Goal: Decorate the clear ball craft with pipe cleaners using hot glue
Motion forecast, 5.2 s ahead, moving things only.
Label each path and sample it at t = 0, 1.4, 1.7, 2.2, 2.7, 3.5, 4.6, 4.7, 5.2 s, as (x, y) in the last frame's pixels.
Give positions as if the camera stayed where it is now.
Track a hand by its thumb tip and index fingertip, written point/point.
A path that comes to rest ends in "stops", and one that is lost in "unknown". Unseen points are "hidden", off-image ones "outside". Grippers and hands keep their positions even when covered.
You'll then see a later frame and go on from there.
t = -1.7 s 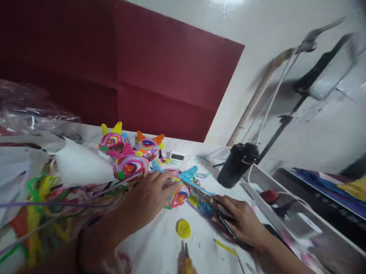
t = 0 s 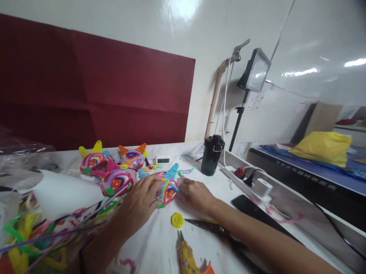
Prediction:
clear ball craft with blue ears: (166, 190) (162, 187) (163, 184) (166, 182) (165, 185) (164, 205) (165, 209) stops
left hand: (156, 196)/(164, 182) (157, 194)/(156, 182) (157, 193)/(148, 177) (159, 191)/(149, 176) (161, 190)/(146, 176) (159, 213)/(138, 197) (158, 217)/(157, 195) (158, 216)/(158, 194) (161, 216)/(166, 193)
right hand: (180, 193)/(180, 194) (170, 190)/(167, 186) (172, 188)/(169, 184) (174, 188)/(171, 181) (174, 188)/(173, 181) (175, 208)/(173, 200) (175, 211)/(173, 202) (175, 210)/(173, 202) (175, 208)/(173, 199)

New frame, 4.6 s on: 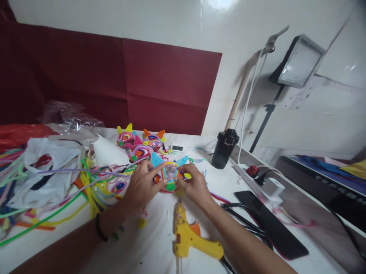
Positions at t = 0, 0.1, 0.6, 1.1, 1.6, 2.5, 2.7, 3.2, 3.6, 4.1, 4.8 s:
yellow hot glue gun: (188, 237) (188, 237) (188, 237) (188, 237) (184, 235) (189, 228) (189, 230) (185, 228) (176, 221) (173, 214) (179, 213)
left hand: (163, 179)/(165, 164) (163, 178)/(166, 164) (165, 177)/(172, 164) (164, 175)/(172, 164) (164, 175)/(172, 164) (161, 171)/(169, 162) (158, 170)/(167, 161) (160, 171)/(165, 166) (161, 173)/(165, 168) (162, 174)/(166, 169) (160, 173)/(167, 172)
right hand: (177, 178)/(176, 172) (177, 177)/(176, 172) (177, 175)/(177, 169) (180, 172)/(180, 167) (200, 251)/(186, 238) (199, 239)/(189, 226) (201, 240)/(190, 228) (193, 245)/(184, 225) (182, 233)/(173, 220) (178, 223)/(171, 212) (187, 226)/(180, 207)

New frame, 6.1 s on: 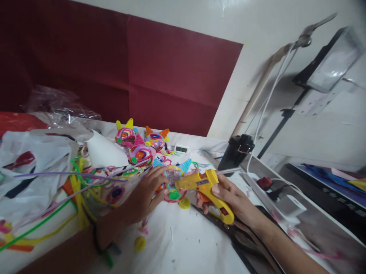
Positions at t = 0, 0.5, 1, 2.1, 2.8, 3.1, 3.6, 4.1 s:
yellow hot glue gun: (205, 186) (203, 185) (204, 186) (208, 195) (189, 262) (186, 261) stops
left hand: (163, 189)/(168, 185) (165, 188)/(168, 186) (164, 188)/(169, 185) (163, 188)/(168, 185) (162, 189)/(169, 177) stops
right hand: (212, 188)/(204, 180) (209, 187)/(203, 179) (210, 189)/(206, 179) (218, 204)/(211, 184) outside/(194, 263) (192, 235)/(179, 219) (183, 209)/(174, 195) (180, 207)/(173, 195)

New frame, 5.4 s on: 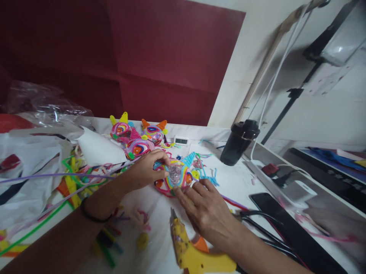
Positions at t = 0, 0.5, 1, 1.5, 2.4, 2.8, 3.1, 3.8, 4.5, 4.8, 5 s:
left hand: (167, 172)/(169, 167) (167, 172)/(169, 167) (167, 174)/(168, 165) (166, 173)/(169, 167) (167, 170)/(175, 165) (166, 170)/(173, 167) (167, 169)/(174, 167) (167, 166)/(170, 162) (169, 175)/(173, 174) (169, 179)/(173, 172) (169, 180)/(172, 172)
right hand: (184, 202)/(174, 189) (185, 201)/(173, 189) (184, 202)/(173, 191) (185, 202)/(173, 191) (184, 203)/(174, 191) (186, 200)/(175, 191) (185, 198)/(175, 189) (185, 190)/(172, 183) stops

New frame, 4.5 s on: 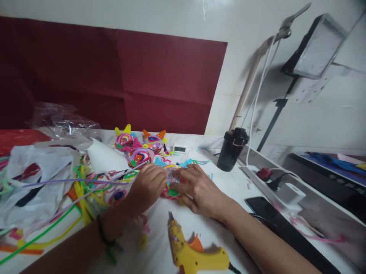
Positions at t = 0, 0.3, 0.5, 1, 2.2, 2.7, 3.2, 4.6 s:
left hand: (166, 179)/(170, 178) (167, 183)/(170, 176) (167, 183)/(169, 176) (166, 184)/(171, 177) (166, 181)/(169, 175) (167, 181)/(169, 174) (166, 183)/(169, 175) (166, 186)/(169, 180)
right hand: (179, 193)/(170, 189) (181, 193)/(170, 189) (181, 193)/(170, 190) (184, 191)/(173, 191) (192, 188)/(205, 209) unknown

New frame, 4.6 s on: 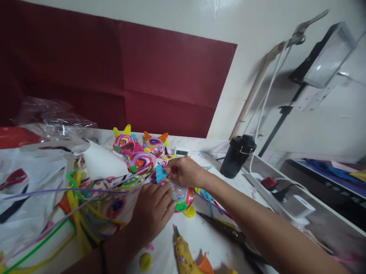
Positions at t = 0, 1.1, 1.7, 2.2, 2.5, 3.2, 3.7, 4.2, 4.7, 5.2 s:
right hand: (173, 177)/(167, 175) (193, 183)/(184, 183) (188, 188)/(183, 184) (186, 193)/(184, 184) (184, 195)/(184, 182) (186, 196)/(185, 184) (186, 196)/(186, 185) (186, 197)/(186, 186) (182, 197)/(185, 186) (180, 198)/(184, 187)

